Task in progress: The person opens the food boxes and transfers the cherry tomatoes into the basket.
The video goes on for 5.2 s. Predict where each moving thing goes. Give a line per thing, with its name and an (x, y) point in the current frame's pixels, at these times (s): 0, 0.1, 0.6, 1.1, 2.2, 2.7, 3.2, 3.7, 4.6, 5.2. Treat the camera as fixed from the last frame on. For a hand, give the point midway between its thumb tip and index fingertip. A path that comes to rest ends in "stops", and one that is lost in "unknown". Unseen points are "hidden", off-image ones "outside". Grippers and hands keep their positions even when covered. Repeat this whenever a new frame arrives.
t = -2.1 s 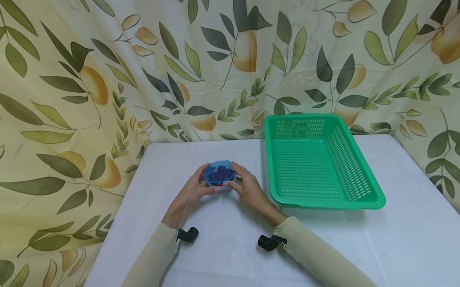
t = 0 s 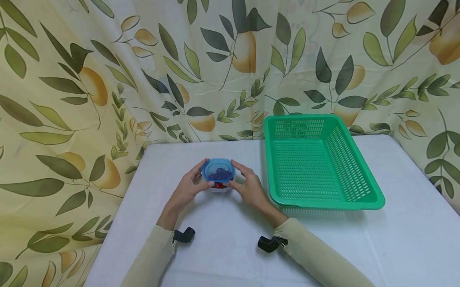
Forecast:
blue plastic lid: (218, 171) (217, 168) (214, 159) (215, 150) (220, 149) (220, 148) (220, 153) (219, 161) stops
left hand: (218, 170) (217, 167) (214, 161) (211, 152) (212, 143) (206, 142) (205, 145) (208, 148) (213, 155) (214, 169)
right hand: (237, 171) (237, 169) (236, 161) (236, 153) (248, 144) (252, 143) unknown

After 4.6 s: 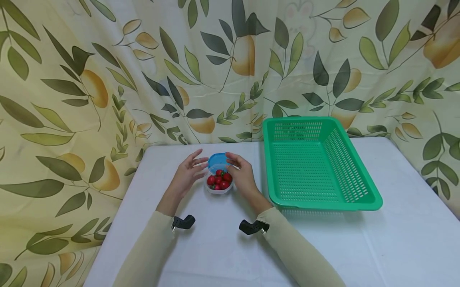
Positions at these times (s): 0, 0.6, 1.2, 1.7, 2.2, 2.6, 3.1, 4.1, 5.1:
red cherry tomato: (211, 181) (211, 181) (211, 181) (211, 181) (211, 181) (211, 181) (211, 181) (211, 181) (217, 172)
left hand: (212, 156) (214, 170) (214, 176) stops
right hand: (234, 159) (228, 168) (222, 175) (223, 176) (225, 176) (224, 177) (219, 180) (219, 182) (225, 173)

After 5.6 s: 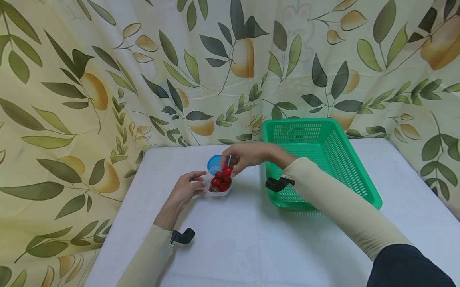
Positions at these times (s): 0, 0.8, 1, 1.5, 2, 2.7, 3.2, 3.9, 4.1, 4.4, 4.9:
red cherry tomato: (227, 171) (252, 165) (258, 163) (273, 158) (290, 155) (292, 160) stops
right hand: (235, 172) (260, 166) (267, 164) (282, 160) (300, 156) (311, 148) (305, 149) (287, 150) (280, 151) (269, 154) (252, 161)

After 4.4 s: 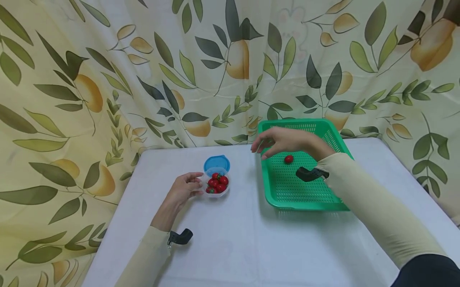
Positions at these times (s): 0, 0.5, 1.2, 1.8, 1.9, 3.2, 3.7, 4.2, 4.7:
red cherry tomato: hidden hidden hidden hidden hidden (213, 183) (213, 180) (216, 176) (222, 176)
right hand: (266, 155) (248, 162) (231, 174) (224, 181) (224, 182) (221, 183) (221, 181) (224, 177) (229, 178)

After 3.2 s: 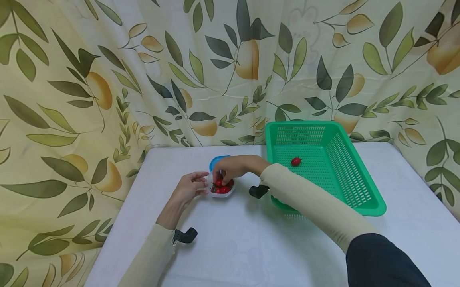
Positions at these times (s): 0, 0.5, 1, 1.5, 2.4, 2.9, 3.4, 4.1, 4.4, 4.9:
red cherry tomato: (218, 183) (219, 180) (222, 176) (228, 177) (245, 173) (255, 170) (267, 168) (287, 165) (293, 162) (301, 159)
right hand: (227, 183) (227, 181) (230, 178) (236, 178) (252, 176) (263, 173) (274, 171) (294, 168) (301, 166) (308, 161)

